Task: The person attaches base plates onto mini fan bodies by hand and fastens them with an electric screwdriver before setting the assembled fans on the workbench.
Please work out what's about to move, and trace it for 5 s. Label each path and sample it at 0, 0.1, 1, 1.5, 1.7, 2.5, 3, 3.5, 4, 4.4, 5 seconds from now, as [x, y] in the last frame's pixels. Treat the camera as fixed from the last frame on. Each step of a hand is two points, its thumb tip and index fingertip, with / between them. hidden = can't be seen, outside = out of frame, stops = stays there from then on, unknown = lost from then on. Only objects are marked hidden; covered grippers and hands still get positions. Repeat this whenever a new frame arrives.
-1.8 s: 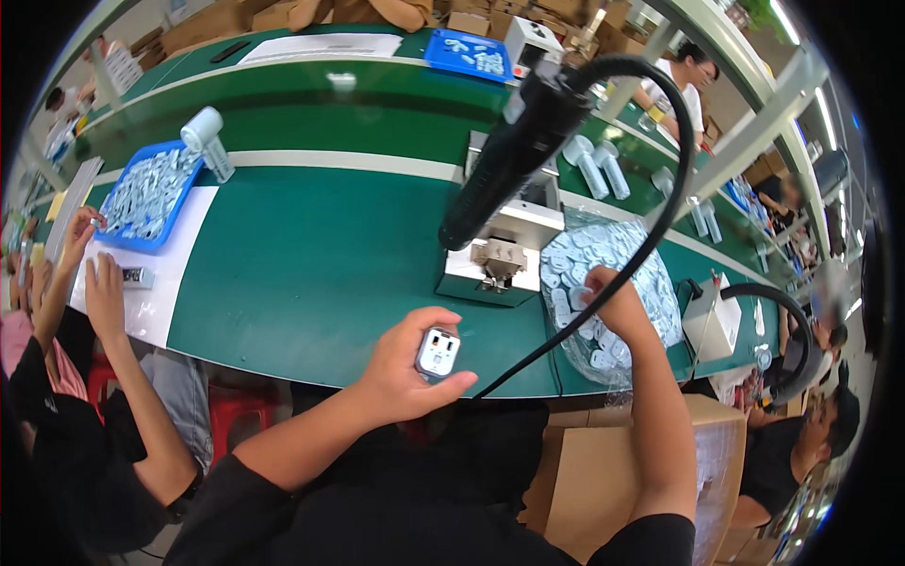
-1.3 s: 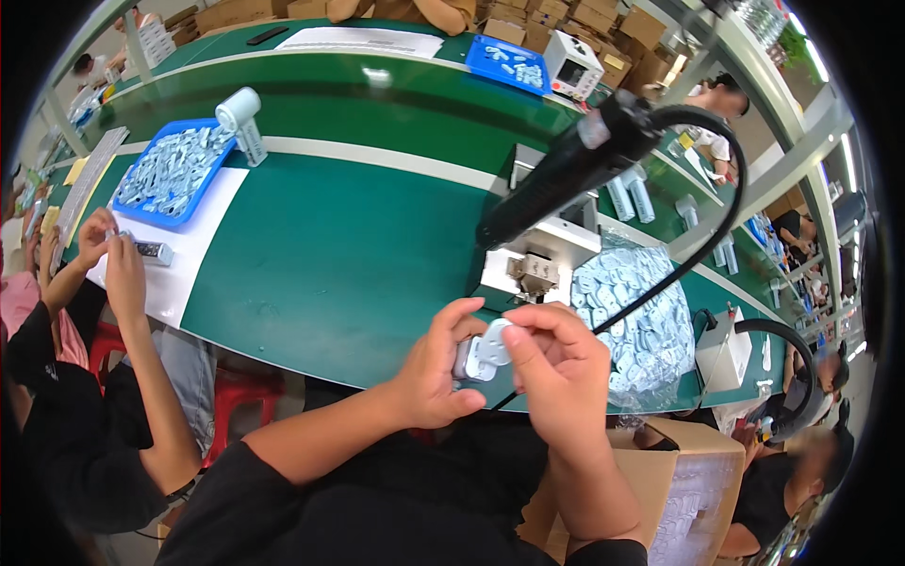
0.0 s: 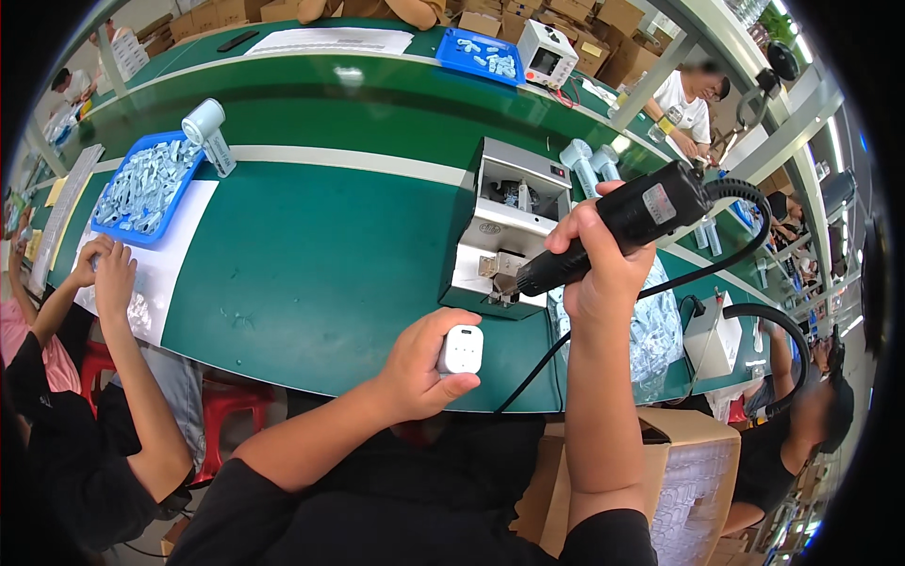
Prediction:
black electric screwdriver: [617, 226] [615, 229] [705, 322] [697, 324] [706, 303] [622, 238] [610, 248] [689, 336] [673, 347] [671, 339] [622, 261]
light blue mini fan body: [458, 354] [459, 352] [491, 354] [488, 353] [492, 355] [477, 349] [476, 349] [482, 353] [476, 353] [478, 349] [274, 234]
light blue base plate: [464, 350] [464, 349] [497, 354] [497, 352] [495, 355] [479, 352] [481, 351] [493, 354] [496, 358] [498, 355] [357, 223]
left hand: [478, 383]/[472, 320] [479, 383]/[470, 316] [513, 387]/[505, 324] [513, 394]/[506, 326] [507, 394]/[496, 322] [491, 394]/[478, 324] [494, 398]/[480, 318] [504, 402]/[494, 324] [506, 403]/[496, 328] [507, 401]/[499, 326] [364, 241]/[353, 209]
right hand: [582, 210]/[598, 185] [574, 213]/[595, 189] [793, 353]/[719, 245] [780, 375]/[698, 258] [779, 329]/[712, 226] [614, 224]/[605, 198] [604, 234]/[583, 214] [791, 371]/[721, 258] [784, 392]/[719, 282] [769, 394]/[704, 286] [555, 286]/[575, 206]

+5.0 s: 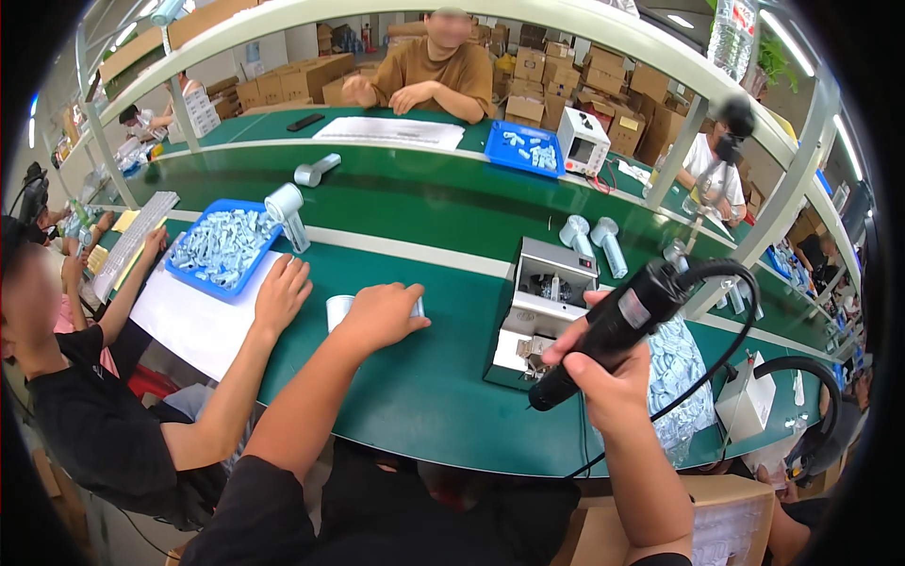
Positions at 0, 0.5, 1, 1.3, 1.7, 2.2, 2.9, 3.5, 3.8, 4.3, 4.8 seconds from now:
black electric screwdriver: [611, 334] [565, 269] stops
light blue mini fan body: [371, 310] [339, 334] [339, 334] [339, 334] [339, 334] [339, 334] [339, 334] [339, 334] [339, 334] hidden hidden
light blue mini fan body: [577, 235] [577, 235] [577, 235] [577, 235] [577, 235] [577, 235] [577, 235] [577, 235] [577, 235] [577, 233] [487, 206]
left hand: [424, 323]/[416, 295] [458, 310]/[460, 290] [461, 328]/[466, 313] [460, 334]/[465, 320] [459, 333]/[465, 317] [459, 335]/[465, 321] [460, 335]/[465, 322] [457, 337]/[463, 321] [463, 296]/[466, 283] [543, 247]/[565, 233] [462, 208]/[459, 189]
right hand: [565, 358]/[585, 295] [528, 534]/[546, 518] [618, 405]/[619, 386] [599, 418]/[601, 393] [608, 390]/[608, 380] [606, 385]/[603, 372] [612, 384]/[605, 365] [616, 389]/[607, 372] [623, 385]/[617, 361] [630, 376]/[624, 356] [639, 363]/[649, 345]

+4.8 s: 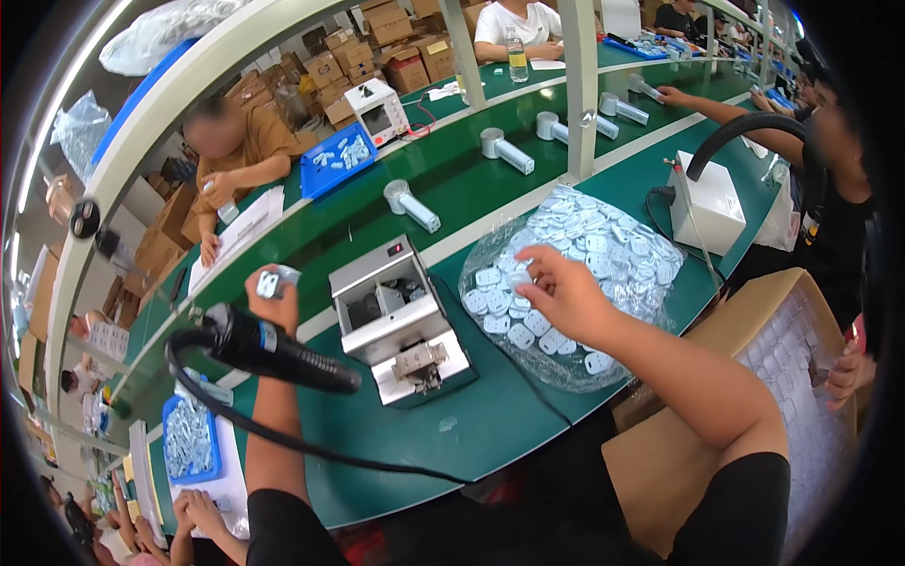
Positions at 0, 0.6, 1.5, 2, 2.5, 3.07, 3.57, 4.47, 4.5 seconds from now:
black electric screwdriver: [274, 351] [274, 351] [297, 369] [359, 323] [338, 439] [315, 470] [341, 259] [381, 277] [377, 292]
light blue mini fan body: [276, 282] [346, 488] [387, 463] [400, 457] [417, 451] [428, 447] [419, 451] stops
light blue base plate: [522, 272] [364, 491] [399, 455] [406, 453] [425, 447] [434, 443] [422, 449] stops
left hand: [286, 281]/[272, 269] [405, 473]/[356, 444] [420, 473]/[392, 431] [425, 473]/[394, 426] [449, 466]/[410, 424] [459, 463]/[417, 421] [449, 469]/[410, 425] stops
right hand: [522, 291]/[519, 264] [370, 495]/[355, 471] [323, 363]/[301, 295] [359, 312]/[363, 277] [423, 462]/[317, 340] [358, 532]/[306, 384] [342, 202]/[354, 164] [381, 216]/[389, 190] [374, 236]/[385, 207]

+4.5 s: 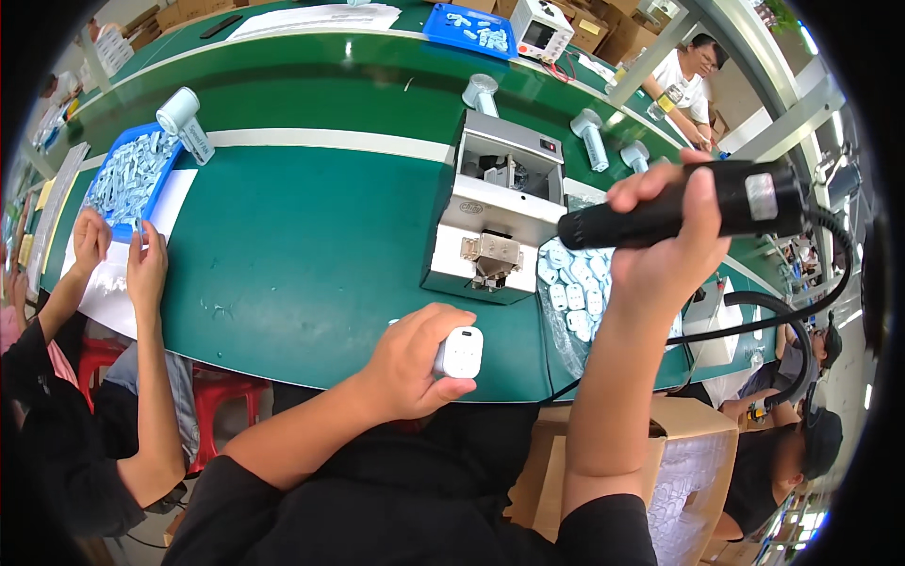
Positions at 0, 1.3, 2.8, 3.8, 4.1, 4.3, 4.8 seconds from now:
black electric screwdriver: [684, 207] [670, 349] [659, 297] [679, 395] [690, 330] [638, 278] [516, 151]
light blue mini fan body: [452, 352] [464, 349] [463, 349] [466, 349] [322, 279] [160, 251] [405, 214]
light blue base plate: [462, 352] [477, 352] [473, 350] [480, 350] [391, 257] [284, 214] hidden
left hand: [479, 389]/[467, 320] [487, 389]/[478, 319] [485, 397]/[472, 317] [489, 395]/[480, 316] [402, 289]/[387, 235] [286, 234]/[280, 199] [418, 113]/[435, 104]
right hand: [700, 169]/[686, 149] [778, 377]/[723, 237] [715, 297]/[668, 218] [747, 456]/[721, 286] [715, 355]/[676, 242] [593, 298]/[597, 206] [531, 525]/[530, 515]

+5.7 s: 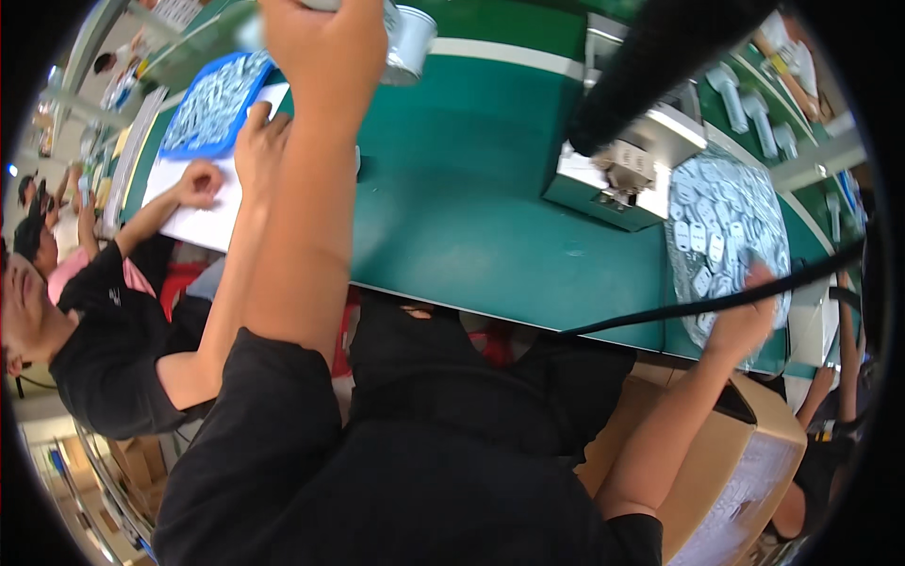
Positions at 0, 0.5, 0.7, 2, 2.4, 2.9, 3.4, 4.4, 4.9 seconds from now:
black electric screwdriver: [665, 59] [665, 59] [665, 59] [744, 134] [824, 337] [808, 345] [814, 319] [825, 341] [801, 388]
light blue mini fan body: [385, 34] [386, 288] [368, 282] [522, 276] [558, 293] [556, 292] [522, 273] [564, 291] [548, 292]
light blue base plate: hidden [468, 315] [231, 279] [520, 258] [573, 289] [569, 290] [529, 268] [583, 293] [566, 295]
left hand: outside [491, 299]/[456, 211] [477, 346]/[464, 210] [549, 342]/[560, 243] [586, 354]/[594, 261] [591, 357]/[597, 257] [559, 343]/[560, 248] [593, 367]/[601, 260] [589, 360]/[597, 259]
right hand: [751, 283]/[757, 272] [568, 290]/[573, 255] [473, 269]/[482, 233] [735, 98]/[720, 90] unknown

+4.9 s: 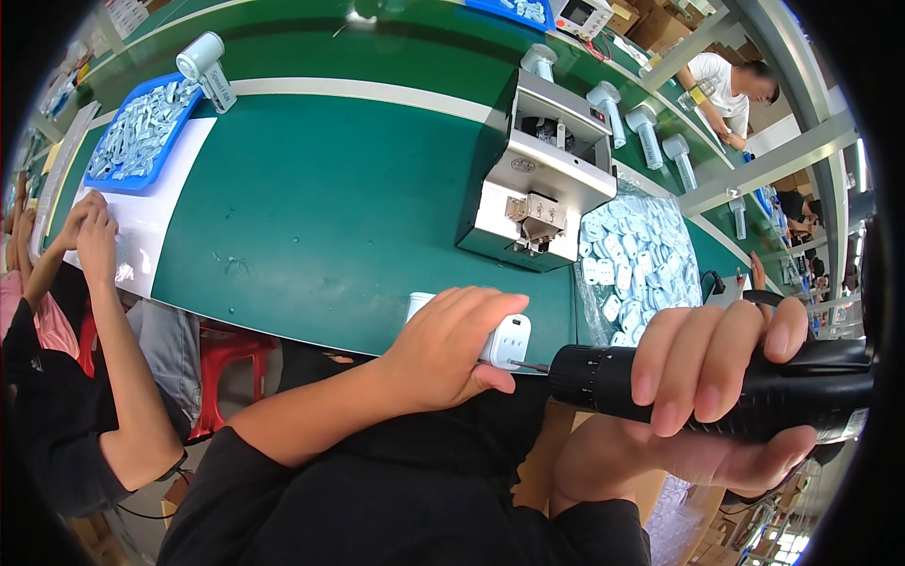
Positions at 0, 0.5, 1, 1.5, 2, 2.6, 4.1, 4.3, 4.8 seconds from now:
black electric screwdriver: [718, 385] [722, 395] [668, 239] [662, 208] [648, 219] [639, 213] [483, 173] stops
light blue mini fan body: [495, 341] [497, 321] [378, 31] stops
light blue base plate: [511, 342] [499, 321] [414, 41] [419, 50] stops
light blue mini fan body: [539, 62] [539, 62] [539, 62] [539, 62] [539, 62] [539, 62] [509, 58] [478, 26] [362, 175]
left hand: [519, 388]/[518, 298] [487, 380]/[491, 275] [411, 50]/[417, 32] [457, 295]/[483, 274] [484, 297]/[488, 266] [447, 271]/[448, 255] [502, 79]/[517, 75] [479, 35]/[467, 24] [399, 179]/[384, 148]
right hand: [804, 452]/[783, 319] [829, 462]/[830, 313] [668, 248]/[690, 181] [638, 229]/[660, 162] [642, 264]/[665, 188] [636, 265]/[659, 191] [558, 503]/[562, 518] [680, 304]/[686, 296] [604, 288]/[614, 262]

